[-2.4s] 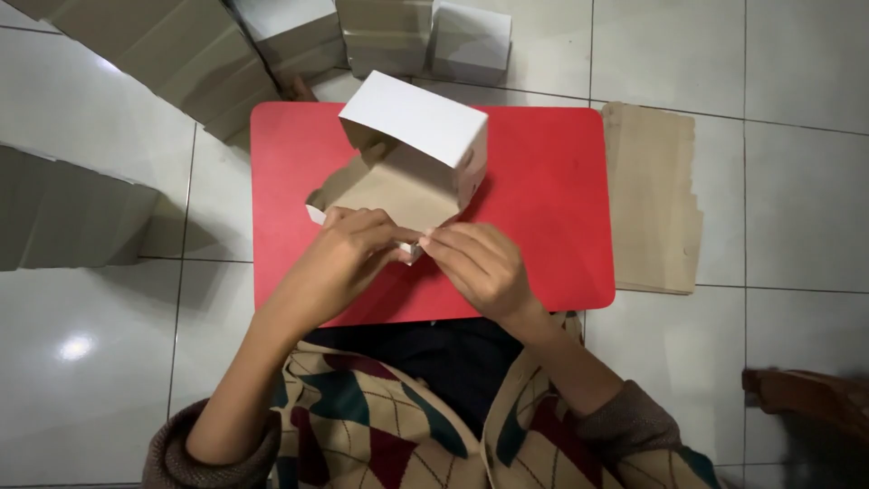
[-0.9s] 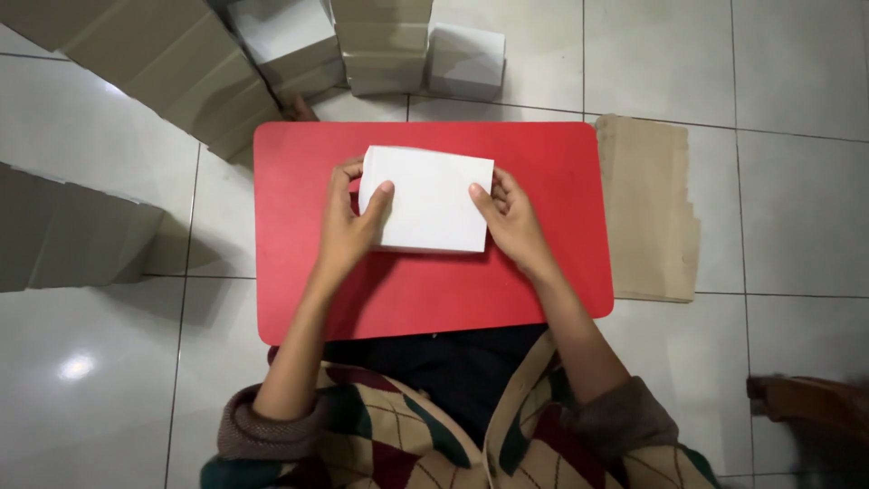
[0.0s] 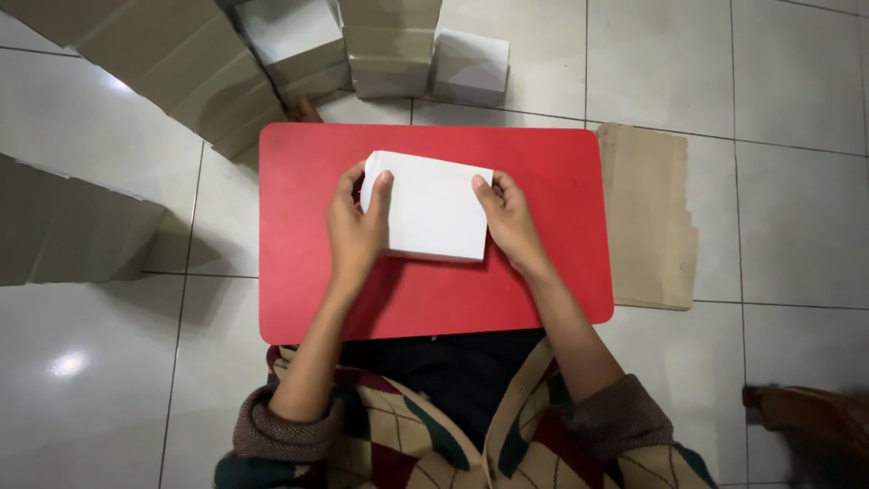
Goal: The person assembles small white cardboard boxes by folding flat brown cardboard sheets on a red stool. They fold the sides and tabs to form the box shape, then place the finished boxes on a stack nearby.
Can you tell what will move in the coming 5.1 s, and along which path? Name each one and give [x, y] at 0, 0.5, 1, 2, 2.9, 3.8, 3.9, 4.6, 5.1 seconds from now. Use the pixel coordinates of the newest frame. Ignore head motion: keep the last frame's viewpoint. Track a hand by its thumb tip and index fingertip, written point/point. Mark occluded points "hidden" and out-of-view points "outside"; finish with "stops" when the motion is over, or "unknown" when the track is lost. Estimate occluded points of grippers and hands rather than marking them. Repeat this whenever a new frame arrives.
white cardboard box: [428, 206] [429, 216] [435, 216] [449, 156] [485, 41] [468, 33] stops
brown and white cardboard box blank: [648, 216] [648, 216] [648, 216] [648, 216] [648, 216] [648, 216] [648, 216] [648, 216] [630, 192]
left hand: [388, 176]/[369, 164] [385, 179]/[389, 167] [392, 218]/[371, 187] [460, 226]/[401, 186] [486, 77]/[502, 38] [627, 196]/[644, 158] [639, 225]/[645, 202] [621, 261]/[625, 240] [619, 281]/[616, 258]
right hand: [476, 180]/[473, 176] [474, 182]/[477, 172] [494, 188]/[484, 160] [502, 142]/[498, 144] [517, 48]/[528, 47] [611, 265]/[633, 243] [602, 290]/[623, 255] [635, 288]/[642, 259] [650, 274]/[650, 266]

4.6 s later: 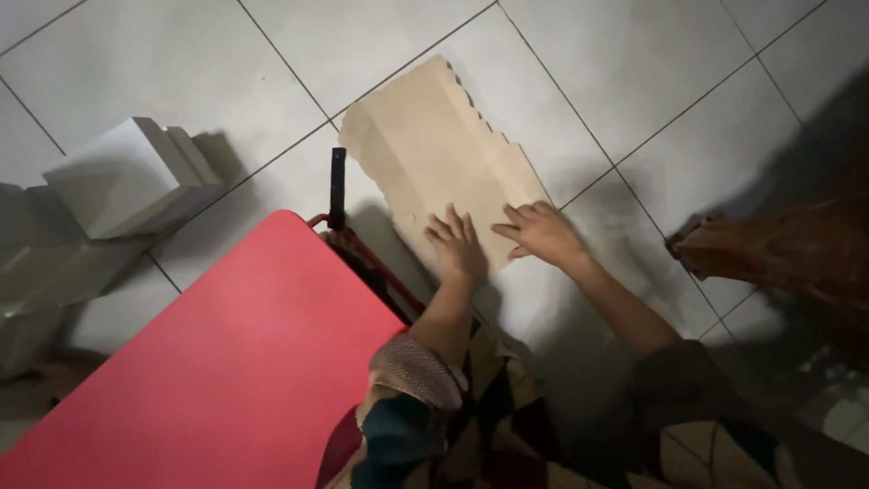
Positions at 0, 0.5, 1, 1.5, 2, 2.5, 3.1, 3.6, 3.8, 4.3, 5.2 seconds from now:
brown and white cardboard box blank: [441, 163] [437, 165] [481, 201] [479, 219] [495, 214] [474, 196] [162, 155] [202, 409] [206, 429] [189, 486] [189, 486]
left hand: [473, 248]/[466, 219] [494, 251]/[480, 226] [467, 214]/[461, 202] [477, 227]/[479, 218] [492, 233]/[497, 224] [474, 219]/[465, 190] outside/[15, 214] outside outside outside outside
right hand: [507, 257]/[494, 226] [508, 240]/[504, 229] [543, 162]/[559, 137] [516, 193]/[541, 181] [519, 211]/[545, 195] [527, 238]/[532, 239] [532, 230]/[596, 222] outside outside outside outside

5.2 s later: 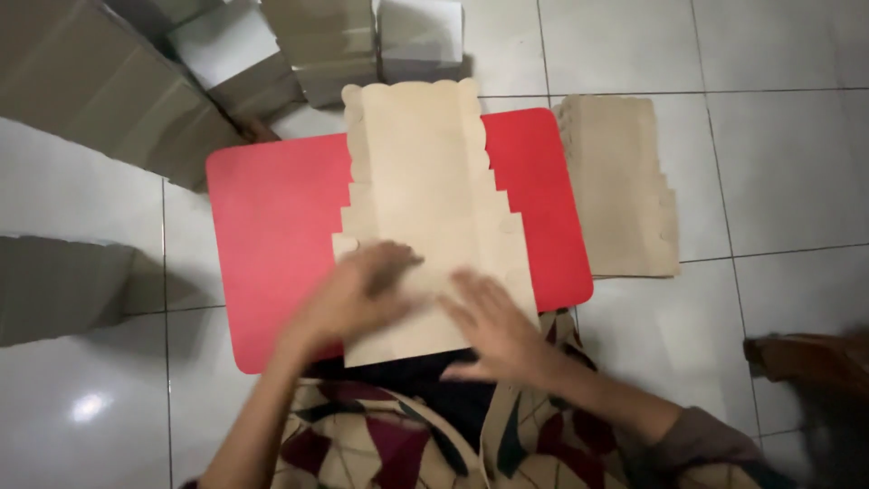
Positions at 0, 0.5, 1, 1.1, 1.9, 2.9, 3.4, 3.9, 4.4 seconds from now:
brown and white cardboard box blank: [428, 221] [409, 208] [413, 199] [418, 203] [411, 202] [393, 196] [393, 196] [396, 199] [407, 219]
left hand: [414, 308]/[413, 259] [400, 290]/[391, 270] [393, 291]/[337, 240] [390, 297]/[338, 246] [362, 288]/[328, 244] [462, 338]/[420, 242] [465, 342]/[416, 235] [345, 243]/[360, 237] [332, 275]/[351, 267]
right hand: [441, 376]/[431, 297] [443, 273]/[461, 248] [476, 247]/[510, 212] [483, 262]/[512, 224] [526, 254]/[516, 213] [417, 269]/[420, 208] [405, 269]/[410, 217] [463, 219]/[458, 218] [493, 244]/[487, 238]

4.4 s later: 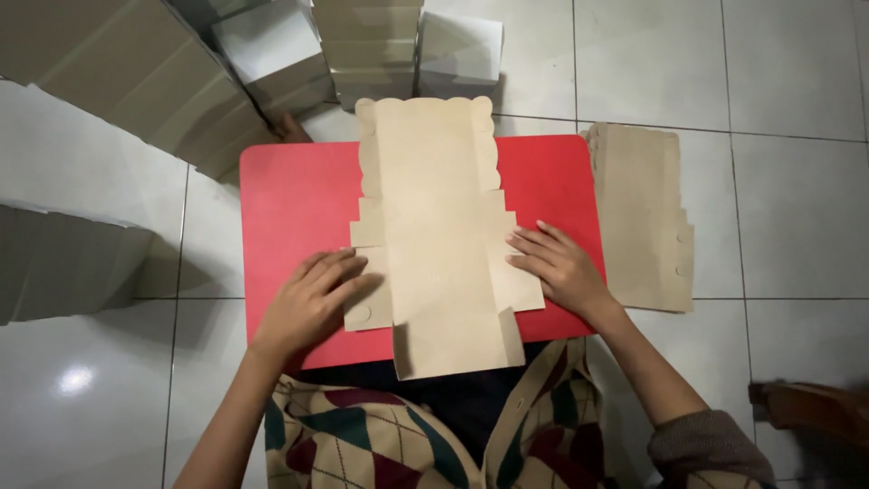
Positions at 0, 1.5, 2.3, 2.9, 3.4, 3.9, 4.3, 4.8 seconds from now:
brown and white cardboard box blank: [439, 238] [441, 247] [438, 248] [440, 248] [449, 243] [450, 254] [416, 258] [419, 252]
left hand: [354, 285]/[374, 279] [397, 224]/[375, 185] [403, 238]/[379, 199] [433, 234]/[417, 192] [405, 181]/[408, 177] [415, 269]/[398, 275] [530, 293]/[490, 246] [484, 269]/[484, 265]
right hand: [516, 268]/[510, 261] [468, 203]/[486, 183] [473, 218]/[453, 152] [453, 222]/[452, 189] [504, 179]/[502, 168] [550, 205]/[557, 210] [507, 270]/[500, 275] [503, 268]/[510, 268]

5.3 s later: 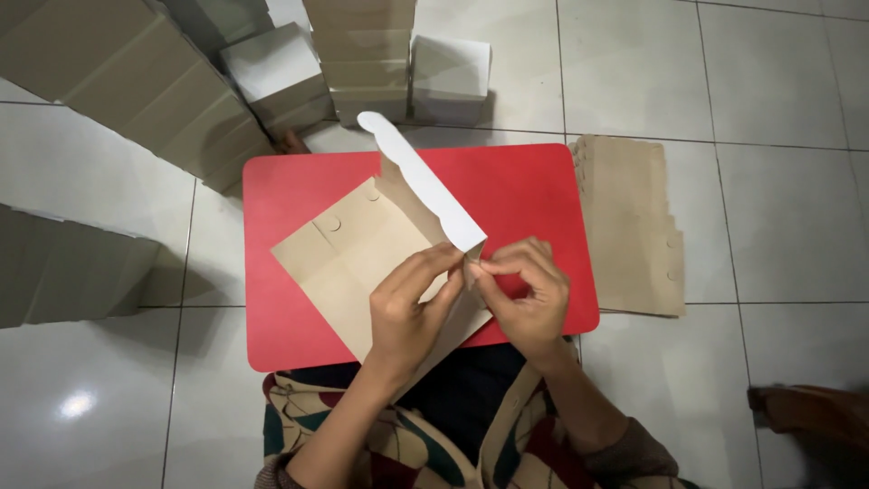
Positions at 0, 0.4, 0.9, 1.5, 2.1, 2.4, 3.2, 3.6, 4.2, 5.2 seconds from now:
brown and white cardboard box blank: [394, 244] [391, 242] [410, 233] [414, 229] [426, 219] [425, 210] [380, 199] [363, 205] [364, 221] [365, 224]
left hand: [463, 266]/[465, 254] [453, 265]/[457, 247] [442, 296]/[446, 242] [395, 345]/[404, 325] [422, 284]/[434, 270] [461, 292]/[446, 253] [427, 249]/[426, 230] [433, 242]/[418, 250] [434, 260]/[414, 255] [430, 260]/[411, 251]
right hand: [468, 265]/[479, 268] [462, 265]/[465, 261] [529, 215]/[556, 194] [501, 247]/[521, 226] [498, 248]/[520, 233] [476, 265]/[507, 226] [471, 276]/[475, 278] [446, 263]/[455, 267] stops

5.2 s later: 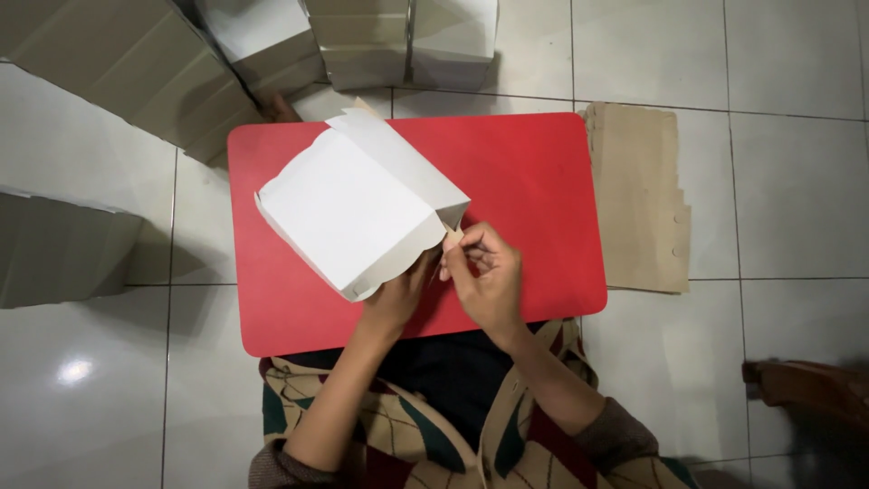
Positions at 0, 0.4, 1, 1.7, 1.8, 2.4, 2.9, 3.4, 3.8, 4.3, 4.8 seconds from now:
brown and white cardboard box blank: [361, 204] [362, 202] [371, 204] [365, 202] [358, 203] [381, 203] [361, 221] [358, 219] [356, 215] [361, 211] [460, 246]
left hand: [432, 243]/[411, 233] [448, 234]/[430, 232] [445, 245]/[425, 236] [388, 258]/[429, 242] [389, 259]/[428, 244] [367, 276]/[401, 259] [366, 271]/[395, 253] [379, 255]/[388, 240] [384, 221]/[401, 210] [438, 252]/[419, 224] [438, 285]/[450, 250]
right hand: [451, 243]/[455, 251] [457, 242]/[463, 248] [444, 234]/[456, 224] [450, 226]/[450, 217] [448, 230]/[448, 224] [442, 239]/[496, 188] [420, 252]/[445, 216] [448, 237]/[448, 233] [443, 228]/[444, 228] [439, 252]/[437, 248] [513, 288]/[506, 189]

